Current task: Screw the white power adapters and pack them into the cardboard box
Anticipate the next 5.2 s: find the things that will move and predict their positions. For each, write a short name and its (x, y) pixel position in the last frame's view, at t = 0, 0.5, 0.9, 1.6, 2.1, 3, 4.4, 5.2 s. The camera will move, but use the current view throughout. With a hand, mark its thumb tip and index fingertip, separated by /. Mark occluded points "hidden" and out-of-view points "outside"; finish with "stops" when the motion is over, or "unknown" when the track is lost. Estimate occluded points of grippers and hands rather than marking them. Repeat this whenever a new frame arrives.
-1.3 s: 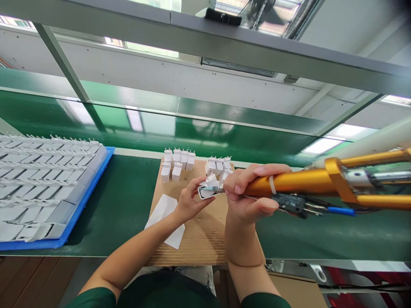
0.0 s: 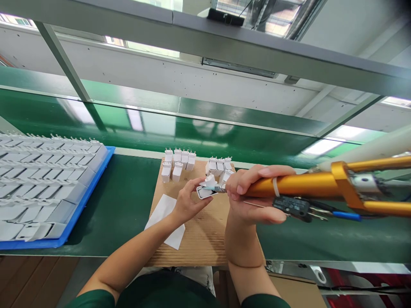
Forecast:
orange glue dispenser gun: (316, 186) (311, 180) (310, 180) (311, 179) (310, 178) (310, 178) (308, 177) (307, 175)
white power adapter: (205, 189) (197, 189) (199, 188) (202, 189) (202, 189) (199, 192) (197, 185) (183, 170)
left hand: (211, 198)/(205, 179) (199, 198)/(202, 184) (202, 193)/(206, 179) (201, 194)/(209, 179) (200, 193)/(210, 178) (204, 198)/(205, 192) (199, 185)/(197, 183) (183, 178)/(187, 171)
right hand: (279, 223)/(265, 176) (276, 217)/(260, 175) (279, 216)/(262, 173) (275, 216)/(266, 172) (274, 212)/(265, 171) (271, 208)/(265, 172) (270, 205)/(263, 170) (269, 203)/(264, 169)

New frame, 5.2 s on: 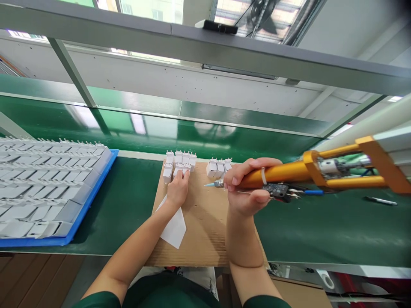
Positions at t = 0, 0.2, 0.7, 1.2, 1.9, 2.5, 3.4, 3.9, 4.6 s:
orange glue dispenser gun: (295, 172) (295, 173) (316, 192) (306, 183) (301, 178) (298, 176) (294, 171) stops
white power adapter: (213, 169) (213, 169) (212, 171) (209, 177) (203, 189) (196, 180) (189, 166) stops
left hand: (184, 180)/(188, 172) (181, 178)/(183, 170) (214, 178)/(210, 164) unknown
right hand: (261, 198)/(257, 167) (261, 200)/(258, 168) (284, 235)/(262, 183) (270, 224)/(259, 178) (266, 211)/(256, 173) (268, 206)/(256, 170) (257, 193)/(255, 165) (257, 190)/(254, 165) (255, 193)/(255, 165)

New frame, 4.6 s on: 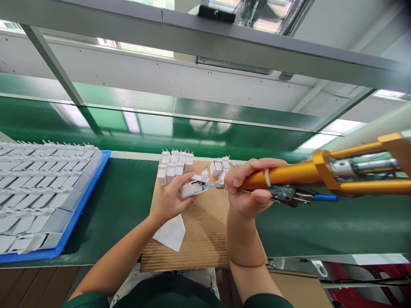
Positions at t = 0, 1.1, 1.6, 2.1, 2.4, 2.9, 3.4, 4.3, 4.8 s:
orange glue dispenser gun: (303, 174) (314, 185) (313, 186) (312, 185) (312, 185) (311, 183) stops
white power adapter: hidden (220, 199) (211, 196) (206, 197) (205, 196) (203, 195) (204, 192) (212, 195) (215, 198)
left hand: (195, 194)/(194, 175) (215, 202)/(205, 182) (215, 201)/(205, 182) (214, 201)/(205, 182) (214, 201)/(205, 182) (212, 200)/(205, 182) (209, 200)/(204, 182) (208, 193)/(215, 190) (202, 195)/(211, 185)
right hand: (260, 198)/(258, 167) (268, 215)/(262, 176) (267, 215)/(260, 177) (267, 215)/(261, 176) (267, 213)/(260, 176) (264, 209)/(259, 173) (272, 221)/(261, 173) (280, 226)/(263, 173) (274, 224)/(263, 174)

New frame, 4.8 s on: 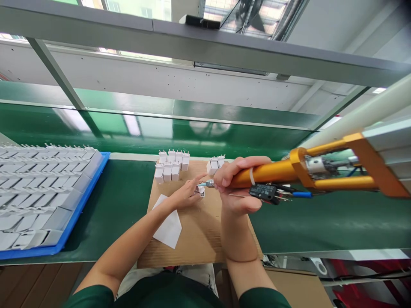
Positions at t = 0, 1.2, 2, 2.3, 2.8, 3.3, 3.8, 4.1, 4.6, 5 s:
orange glue dispenser gun: (284, 171) (283, 171) (280, 167) (279, 167) (293, 180) (291, 178) (286, 173) (279, 170) stops
white power adapter: (200, 190) hidden (187, 179) (184, 172) stops
white power adapter: (214, 165) (214, 165) (214, 165) (214, 165) (214, 165) (212, 191) (201, 191) (200, 191) (202, 193) (203, 193)
right hand: (251, 211)/(244, 167) (254, 210)/(243, 167) (250, 201)/(243, 164) (252, 199)/(243, 164) (268, 223)/(246, 174) (267, 221)/(247, 173) (266, 213)/(244, 170) (262, 206)/(243, 167) (258, 203)/(242, 168) (263, 203)/(243, 167)

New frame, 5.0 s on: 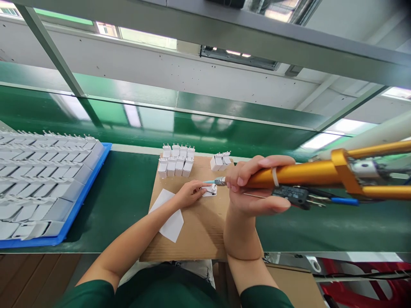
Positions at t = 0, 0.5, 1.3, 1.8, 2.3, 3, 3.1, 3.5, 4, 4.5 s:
orange glue dispenser gun: (316, 174) (317, 174) (311, 168) (310, 167) (310, 167) (309, 166) (309, 166) (310, 167) (316, 174) (321, 177)
white power adapter: (209, 191) (208, 192) (195, 178) (195, 179) (196, 179) (196, 180) (196, 180) (196, 179) (202, 182) (210, 185)
left hand: (207, 190)/(210, 188) (208, 204)/(209, 190) (197, 187)/(199, 167) (197, 188)/(201, 166) (198, 188)/(203, 167) (198, 189)/(202, 168) (198, 189)/(202, 168) (198, 189)/(202, 167) (206, 192)/(205, 174) (216, 196)/(211, 175)
right hand: (291, 209)/(264, 167) (290, 212)/(264, 169) (278, 197)/(264, 162) (273, 197)/(265, 160) (270, 194)/(263, 160) (264, 191)/(263, 162) (262, 191)/(262, 160) (268, 194)/(262, 161) (279, 208)/(265, 167) (278, 213)/(263, 169)

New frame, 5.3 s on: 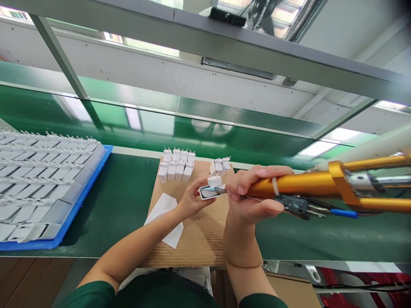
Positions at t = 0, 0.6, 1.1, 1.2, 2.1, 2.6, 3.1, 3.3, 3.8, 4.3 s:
white power adapter: (209, 190) (208, 190) (208, 190) (208, 190) (199, 191) (201, 188) (198, 192) stops
left hand: (217, 201)/(212, 180) (215, 200)/(211, 179) (213, 200)/(210, 180) (213, 200)/(210, 180) (203, 198)/(207, 185) (201, 193)/(209, 182) (205, 195)/(207, 193) (204, 197)/(206, 192) (199, 194)/(205, 193) (201, 193)/(205, 192)
right hand: (278, 211)/(261, 177) (277, 210)/(262, 177) (276, 208)/(263, 175) (275, 212)/(263, 175) (282, 222)/(264, 175) (284, 217)/(263, 174) (281, 215)/(263, 173) (278, 215)/(264, 173) (278, 213)/(262, 173) (276, 212)/(264, 174)

